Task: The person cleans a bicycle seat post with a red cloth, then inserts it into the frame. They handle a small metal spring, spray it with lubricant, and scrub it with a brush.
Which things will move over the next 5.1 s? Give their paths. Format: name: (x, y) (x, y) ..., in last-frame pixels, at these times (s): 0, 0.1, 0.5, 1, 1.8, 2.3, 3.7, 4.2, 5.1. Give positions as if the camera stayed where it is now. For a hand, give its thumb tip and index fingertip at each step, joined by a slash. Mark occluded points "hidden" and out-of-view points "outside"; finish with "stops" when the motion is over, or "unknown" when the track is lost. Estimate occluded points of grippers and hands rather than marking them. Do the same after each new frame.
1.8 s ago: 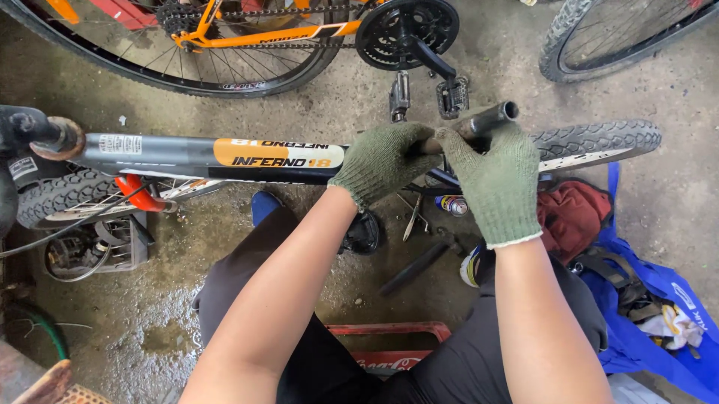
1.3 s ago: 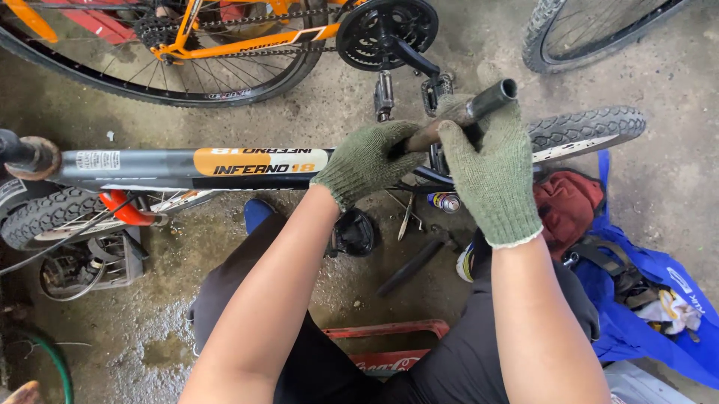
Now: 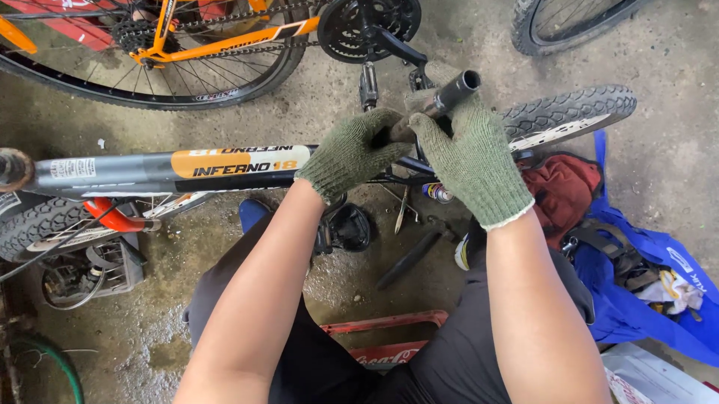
metal seat post: (430, 109) (431, 106) (423, 108) (416, 109) (416, 108) (426, 73) (430, 30) (414, 54) (530, 63)
black and grey Inferno bicycle: (286, 172) (288, 169) (287, 169) (285, 167) (287, 164) (289, 156) (287, 141) (288, 142) (285, 135)
left hand: (403, 148)/(401, 131) (404, 146)/(400, 130) (403, 152)/(405, 121) (403, 143)/(400, 121) (399, 144)/(403, 113) (397, 133)/(402, 95) (409, 107)/(393, 56) (403, 105)/(394, 73) (406, 107)/(402, 77)
right hand: (420, 123)/(431, 112) (415, 110)/(435, 108) (419, 117)/(432, 104) (401, 117)/(421, 101) (417, 89)/(426, 79) (452, 31)/(461, 3) (408, 25)/(415, 26) (408, 15)/(415, 34) (470, 48)/(471, 41)

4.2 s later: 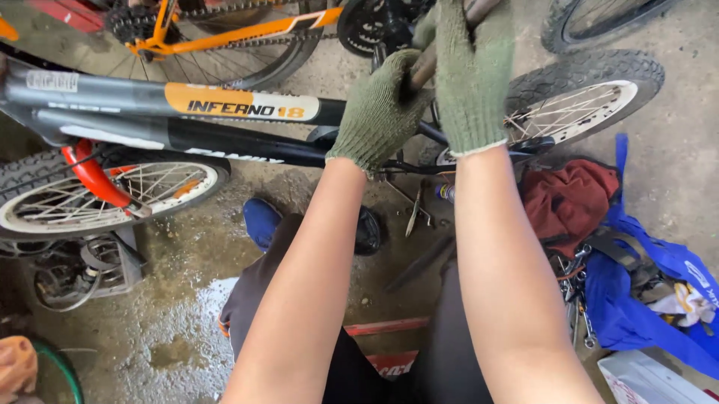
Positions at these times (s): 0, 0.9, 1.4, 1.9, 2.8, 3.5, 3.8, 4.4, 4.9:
metal seat post: (452, 39) (629, 143) (669, 280) hidden (401, 296) (374, 236) (380, 237) (378, 234) (377, 227)
left hand: (427, 97)/(419, 61) (430, 99)/(429, 65) (423, 99)/(425, 67) (471, 148)/(464, 110) (387, 262)/(381, 256) (373, 243)/(366, 241) (378, 248)/(368, 242) (383, 216)/(369, 220) (370, 235)/(380, 223)
right hand: outside/(454, 16) (515, 34)/(516, 27) (576, 104)/(581, 86) (536, 139)/(533, 110) (389, 231)/(395, 227) (422, 227)/(426, 232) (420, 221)/(422, 226) (416, 218)/(423, 223) (416, 220)/(418, 219)

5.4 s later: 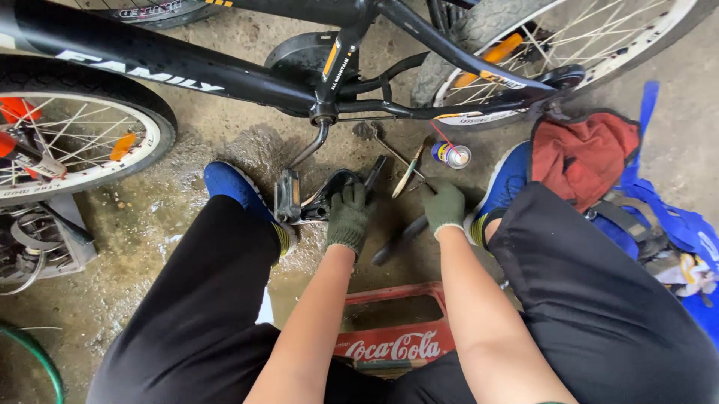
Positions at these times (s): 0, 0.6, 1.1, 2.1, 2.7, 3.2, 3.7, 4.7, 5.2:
metal seat post: (371, 183) (430, 329) stops
metal threaded bolt: hidden (436, 154) (496, 261) (471, 270) (472, 271) (466, 250) (448, 250) (444, 227) (434, 229)
small round metal washer: hidden hidden hidden (471, 273) (487, 274) (490, 232) (480, 251) (470, 229) (462, 228)
left hand: (364, 206)/(363, 204) (414, 191)/(409, 176) (486, 307)/(483, 247) (456, 308)/(470, 235) (454, 308)/(467, 208) (455, 317)/(452, 199) (462, 302)/(473, 219) (453, 275)/(456, 188) (448, 270)/(449, 192)
right hand: (418, 182)/(426, 184) (447, 160)/(448, 141) (502, 262)/(538, 236) (479, 292)/(490, 235) (479, 278)/(487, 233) (490, 270)/(499, 204) (466, 276)/(478, 206) (478, 246)/(481, 202) (475, 247)/(476, 197)

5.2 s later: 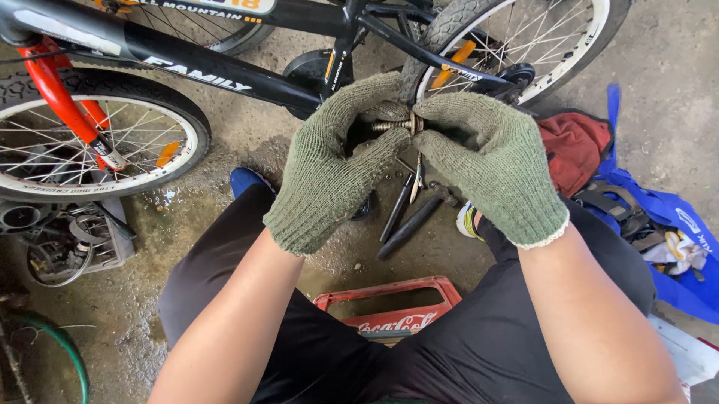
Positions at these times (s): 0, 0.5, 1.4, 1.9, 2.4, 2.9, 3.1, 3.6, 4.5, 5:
metal threaded bolt: (394, 126) (396, 125) (397, 128) (397, 127) (405, 130) (406, 129) (404, 124) (407, 129) (416, 142) (426, 145)
small round metal washer: (412, 123) (413, 121) (409, 124) (406, 126) (413, 131) (416, 130) (412, 123) (420, 129) (417, 138) (424, 140)
left hand: (402, 146)/(394, 83) (405, 142)/(395, 81) (404, 136)/(401, 94) (398, 135)/(401, 96) (403, 137)/(399, 95) (404, 142)/(394, 85) (395, 136)/(387, 76) (407, 158)/(394, 81) (422, 161)/(422, 97) (425, 159)/(437, 118)
right hand: (428, 148)/(424, 111) (427, 148)/(421, 111) (421, 152)/(417, 109) (421, 152)/(417, 117) (422, 161)/(415, 113) (420, 159)/(421, 105) (422, 154)/(424, 108) (437, 145)/(430, 117) (438, 152)/(426, 124) (446, 160)/(436, 126)

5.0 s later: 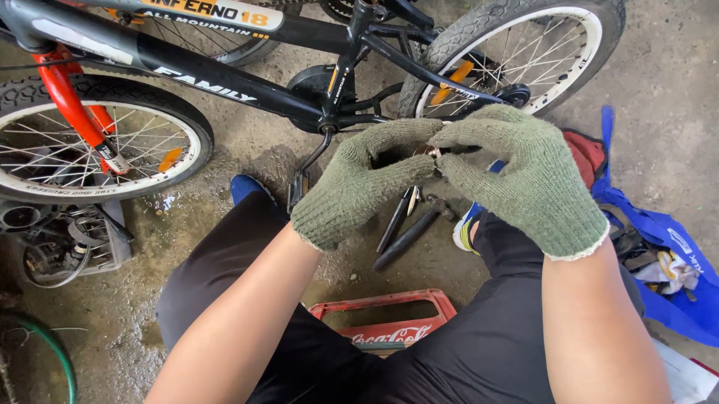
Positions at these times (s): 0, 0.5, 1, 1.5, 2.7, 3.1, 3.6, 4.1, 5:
metal threaded bolt: (429, 156) (437, 158) (434, 157) (434, 158) (450, 124) (455, 127) (462, 137) (463, 150) (445, 162)
left hand: (429, 169)/(440, 131) (428, 168)/(441, 136) (430, 167)/(442, 138) (428, 166)/(441, 148) (403, 155)/(416, 131) (390, 165)/(393, 152) (382, 187)/(379, 180) (378, 190)/(374, 174) (436, 171)/(439, 147)
right hand: (448, 170)/(439, 138) (450, 167)/(441, 135) (450, 165)/(436, 135) (444, 172)/(432, 138) (472, 137)/(470, 111) (473, 138)/(472, 114) (475, 148)/(475, 125) (475, 163)/(478, 142) (448, 163)/(451, 146)

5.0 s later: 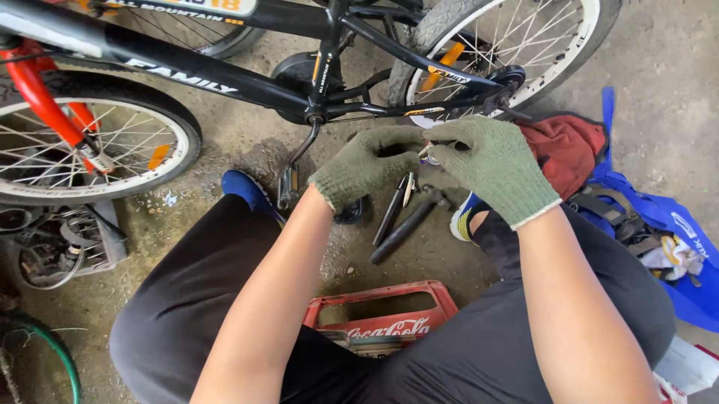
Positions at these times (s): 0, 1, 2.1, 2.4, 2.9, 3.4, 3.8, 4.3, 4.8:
metal threaded bolt: (427, 150) (370, 153) (338, 117) (331, 97) (324, 50) (311, 48) (307, 42) (306, 40) (313, 42)
WD-40 spray can: (433, 156) (433, 156) (442, 148) (458, 123) (507, 130) (465, 148) (436, 153) (422, 160) (425, 162)
left hand: (418, 160)/(421, 134) (357, 185)/(370, 119) (333, 103)/(335, 89) (313, 89)/(310, 71) (302, 71)/(302, 58) (272, 71)/(293, 51) (275, 81)/(279, 56) (287, 77)/(284, 57) (300, 83)/(297, 54)
right hand: (430, 151)/(434, 133) (421, 163)/(446, 150) (434, 172)/(450, 133) (482, 154)/(501, 92) (588, 78)/(555, 54) (441, 118)/(503, 45) (370, 151)/(426, 97) (375, 169)/(410, 113) (374, 171)/(412, 113)

